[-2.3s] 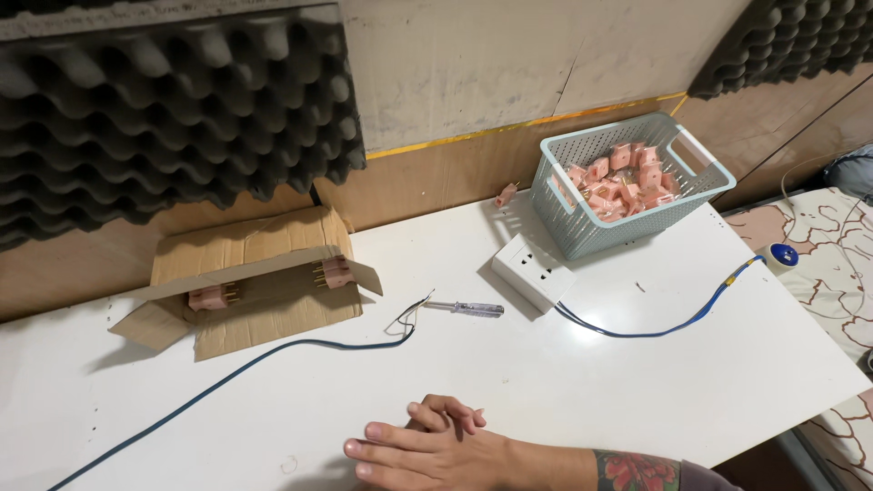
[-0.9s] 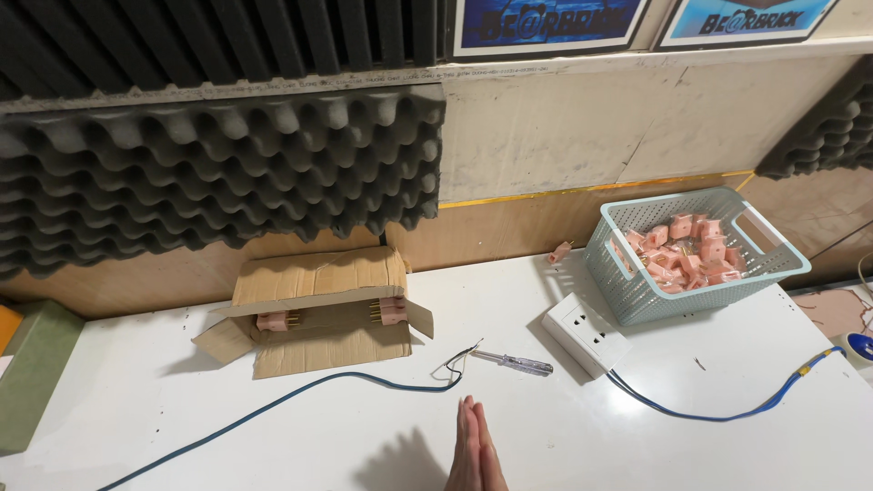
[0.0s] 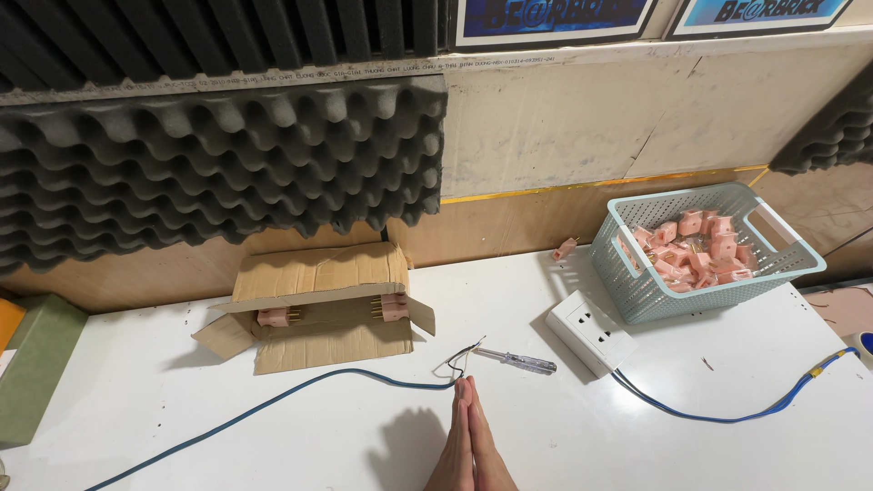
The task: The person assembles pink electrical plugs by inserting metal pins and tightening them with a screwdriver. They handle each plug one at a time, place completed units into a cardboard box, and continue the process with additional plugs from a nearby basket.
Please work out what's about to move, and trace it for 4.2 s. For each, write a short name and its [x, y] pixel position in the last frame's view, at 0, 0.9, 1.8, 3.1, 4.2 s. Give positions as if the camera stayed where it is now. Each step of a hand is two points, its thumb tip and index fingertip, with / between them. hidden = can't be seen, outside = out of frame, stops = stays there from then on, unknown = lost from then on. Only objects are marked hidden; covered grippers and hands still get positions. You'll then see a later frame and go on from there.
left hand: [485, 450]/[472, 402] [480, 442]/[473, 402] [459, 416]/[464, 382] [411, 407]/[416, 389] [421, 417]/[416, 370]
right hand: [453, 469]/[469, 403] [455, 463]/[466, 400] [483, 448]/[474, 385] [529, 360]/[530, 349] [525, 365]/[515, 349]

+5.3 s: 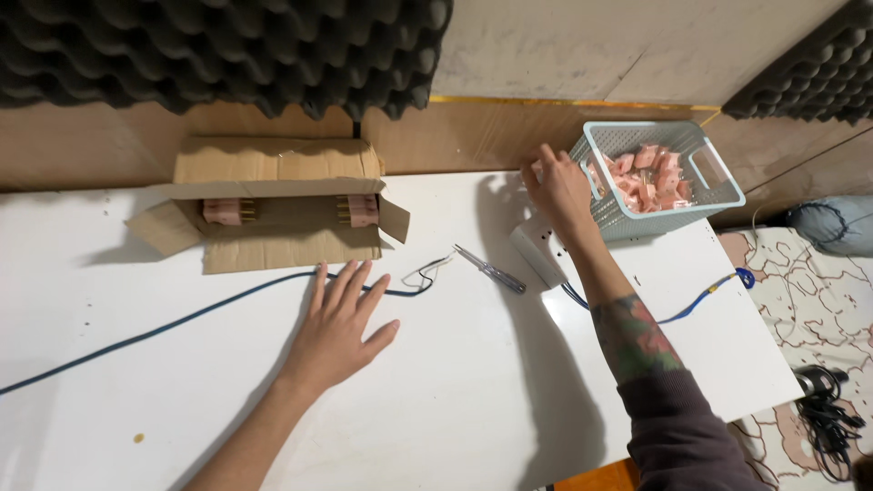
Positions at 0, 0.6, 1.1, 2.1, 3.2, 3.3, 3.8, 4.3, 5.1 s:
pink two-pin plug: [533, 169] [513, 222] [418, 296] [428, 299] [426, 314] [426, 316] [425, 307] stops
left hand: [397, 325]/[386, 280] [396, 322]/[387, 276] [429, 312]/[423, 284] [424, 308]/[419, 278] [418, 305]/[433, 288] [417, 305]/[431, 288] [419, 312]/[422, 287] [423, 317]/[424, 288] [427, 323]/[429, 298]
right hand: [525, 169]/[533, 162] [512, 235]/[523, 221] [435, 316]/[433, 295] [441, 315]/[441, 288] [434, 332]/[437, 294] [433, 333]/[436, 296] [436, 327]/[438, 288] [439, 320]/[439, 289] [448, 308]/[439, 306]

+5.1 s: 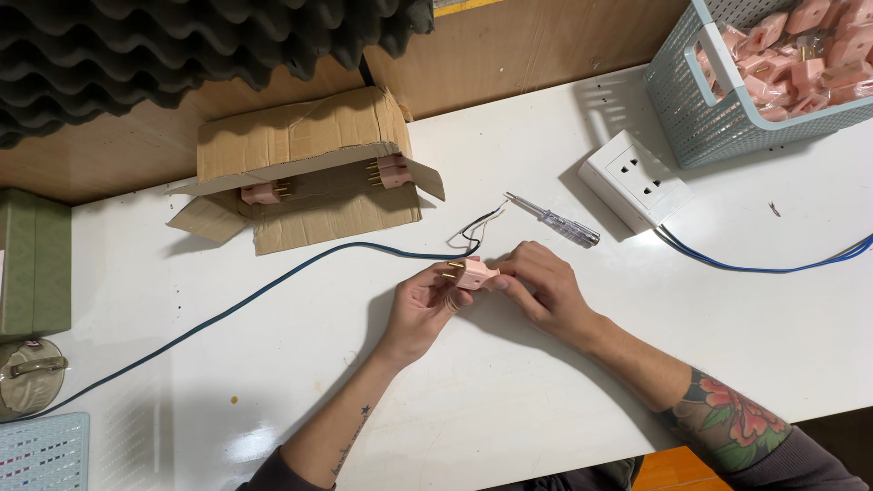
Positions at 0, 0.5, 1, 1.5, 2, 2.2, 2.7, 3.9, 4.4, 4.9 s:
clear-handled screwdriver: [557, 221] [557, 221] [557, 221] [557, 221] [557, 221] [557, 221] [557, 221] [550, 219] [534, 231] [527, 265]
pink two-pin plug: [473, 274] [473, 280] [471, 282] [481, 288] [484, 300] [485, 301] [470, 278] [429, 258] [431, 255] [436, 257]
left hand: [472, 298]/[473, 266] [471, 296]/[472, 279] [473, 297]/[472, 279] [488, 313]/[472, 275] [495, 317]/[465, 305] [496, 318]/[466, 305] [472, 294]/[461, 263] [416, 264]/[422, 226] [411, 258]/[419, 236] [416, 257]/[430, 235]
right hand: [492, 281]/[485, 277] [491, 281]/[486, 290] [488, 285]/[483, 294] [501, 269]/[489, 285] [499, 269]/[497, 289] [500, 268]/[499, 291] [498, 273]/[487, 284] [560, 231]/[570, 217] [531, 242]/[541, 228] [524, 274]/[531, 266]

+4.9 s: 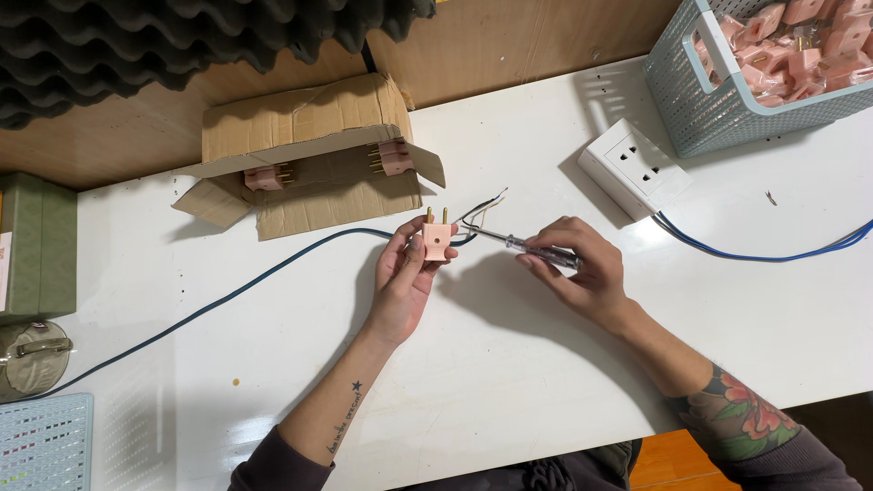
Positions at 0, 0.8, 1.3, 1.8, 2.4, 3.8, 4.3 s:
clear-handled screwdriver: [527, 247] [511, 271] [512, 274] [518, 275] [531, 272] [531, 276] [537, 268]
pink two-pin plug: [436, 240] [443, 241] [445, 245] [450, 248] [458, 263] stops
left hand: [417, 240]/[431, 219] [428, 246]/[434, 224] [435, 251]/[436, 228] [441, 254]/[441, 233] [453, 273]/[439, 259] stops
right hand: [523, 256]/[530, 247] [510, 282]/[512, 277] [510, 285]/[514, 276] [515, 289]/[519, 275] [533, 284]/[540, 271] [547, 281]/[537, 276] [560, 280]/[566, 237]

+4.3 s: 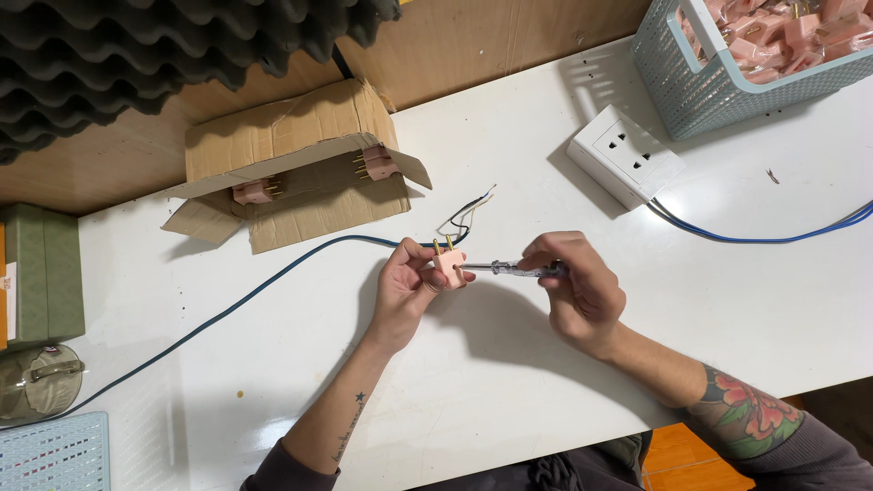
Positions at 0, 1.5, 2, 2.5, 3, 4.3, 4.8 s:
clear-handled screwdriver: [518, 269] [515, 262] [516, 258] [516, 261] [516, 254] [551, 194] [555, 181]
pink two-pin plug: [450, 267] [450, 264] [451, 264] [450, 264] [451, 264] [429, 254] [427, 250]
left hand: [443, 273]/[432, 261] [439, 270]/[432, 257] [440, 270]/[433, 256] [439, 269]/[433, 256] [441, 269]/[434, 257] [432, 270]/[425, 248] [425, 263]/[416, 233]
right hand: [545, 279]/[547, 235] [547, 274]/[552, 232] [550, 266]/[557, 227] [539, 270]/[552, 226] [549, 267]/[555, 217] [592, 181]/[601, 147] [586, 172]/[593, 143]

